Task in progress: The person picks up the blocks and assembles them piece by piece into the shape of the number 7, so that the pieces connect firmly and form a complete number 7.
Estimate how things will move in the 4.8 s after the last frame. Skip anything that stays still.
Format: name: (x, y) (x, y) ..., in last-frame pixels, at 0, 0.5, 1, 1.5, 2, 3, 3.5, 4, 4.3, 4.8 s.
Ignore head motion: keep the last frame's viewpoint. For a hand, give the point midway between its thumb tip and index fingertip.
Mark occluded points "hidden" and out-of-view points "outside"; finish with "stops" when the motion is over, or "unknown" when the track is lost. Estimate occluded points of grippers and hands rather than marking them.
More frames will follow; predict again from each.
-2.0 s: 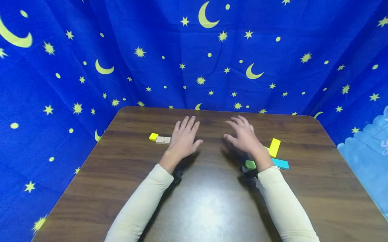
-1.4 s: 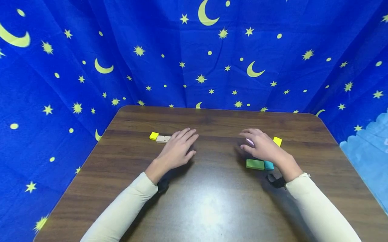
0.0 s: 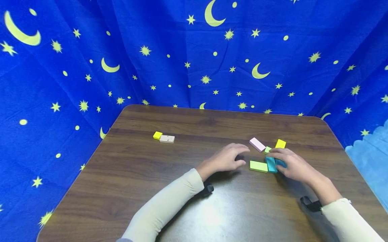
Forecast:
long light green block: (259, 166) (260, 166) (258, 166) (256, 169) (252, 171) (252, 172) (247, 169) (235, 164) (229, 164) (212, 171)
left hand: (246, 157) (258, 164) (257, 167) (256, 171) (253, 172) (253, 173) (247, 171) (235, 165) (229, 165) (212, 171)

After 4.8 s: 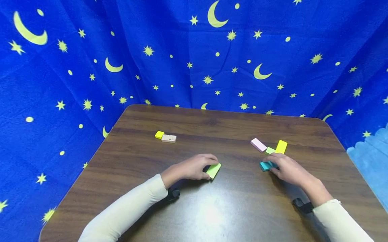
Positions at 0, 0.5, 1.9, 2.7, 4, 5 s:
teal block: (268, 165) (268, 165) (265, 163) (265, 165) (266, 167) (249, 144)
left hand: (214, 171) (206, 173) (203, 175) stops
right hand: (265, 165) (265, 166) (261, 165) (261, 167) (264, 168) (248, 144)

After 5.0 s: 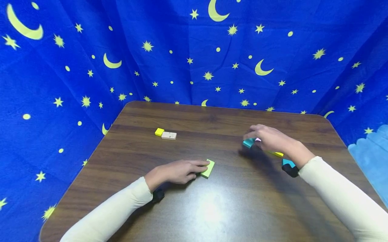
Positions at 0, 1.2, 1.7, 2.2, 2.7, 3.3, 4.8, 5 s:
teal block: (250, 142) (223, 149) (216, 153) (214, 156) stops
right hand: (249, 141) (221, 148) (213, 153) (212, 156) stops

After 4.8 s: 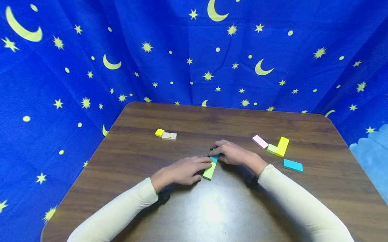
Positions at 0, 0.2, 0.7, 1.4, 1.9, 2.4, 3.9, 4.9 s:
left hand: (206, 171) (207, 171) (207, 170) (207, 171) (207, 171) (208, 171) (213, 166) (213, 167)
right hand: (211, 157) (211, 157) (211, 157) (212, 157) (212, 154) (214, 154) (244, 148) (262, 143)

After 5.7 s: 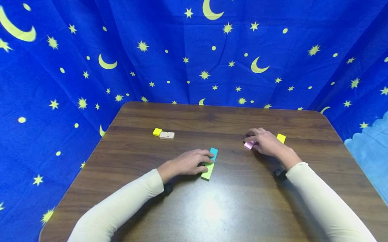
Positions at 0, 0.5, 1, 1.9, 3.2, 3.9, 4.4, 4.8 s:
pink block: (250, 143) (250, 143) (248, 139) (222, 140) (216, 143) stops
right hand: (248, 143) (249, 144) (245, 138) (220, 140) (214, 144) stops

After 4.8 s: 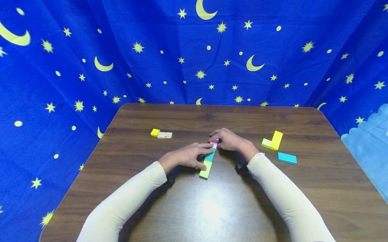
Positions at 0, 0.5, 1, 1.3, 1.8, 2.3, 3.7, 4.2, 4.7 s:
right hand: (211, 144) (212, 143) (225, 135) (241, 138) (274, 143) (281, 146) (281, 143) (277, 142) (274, 141)

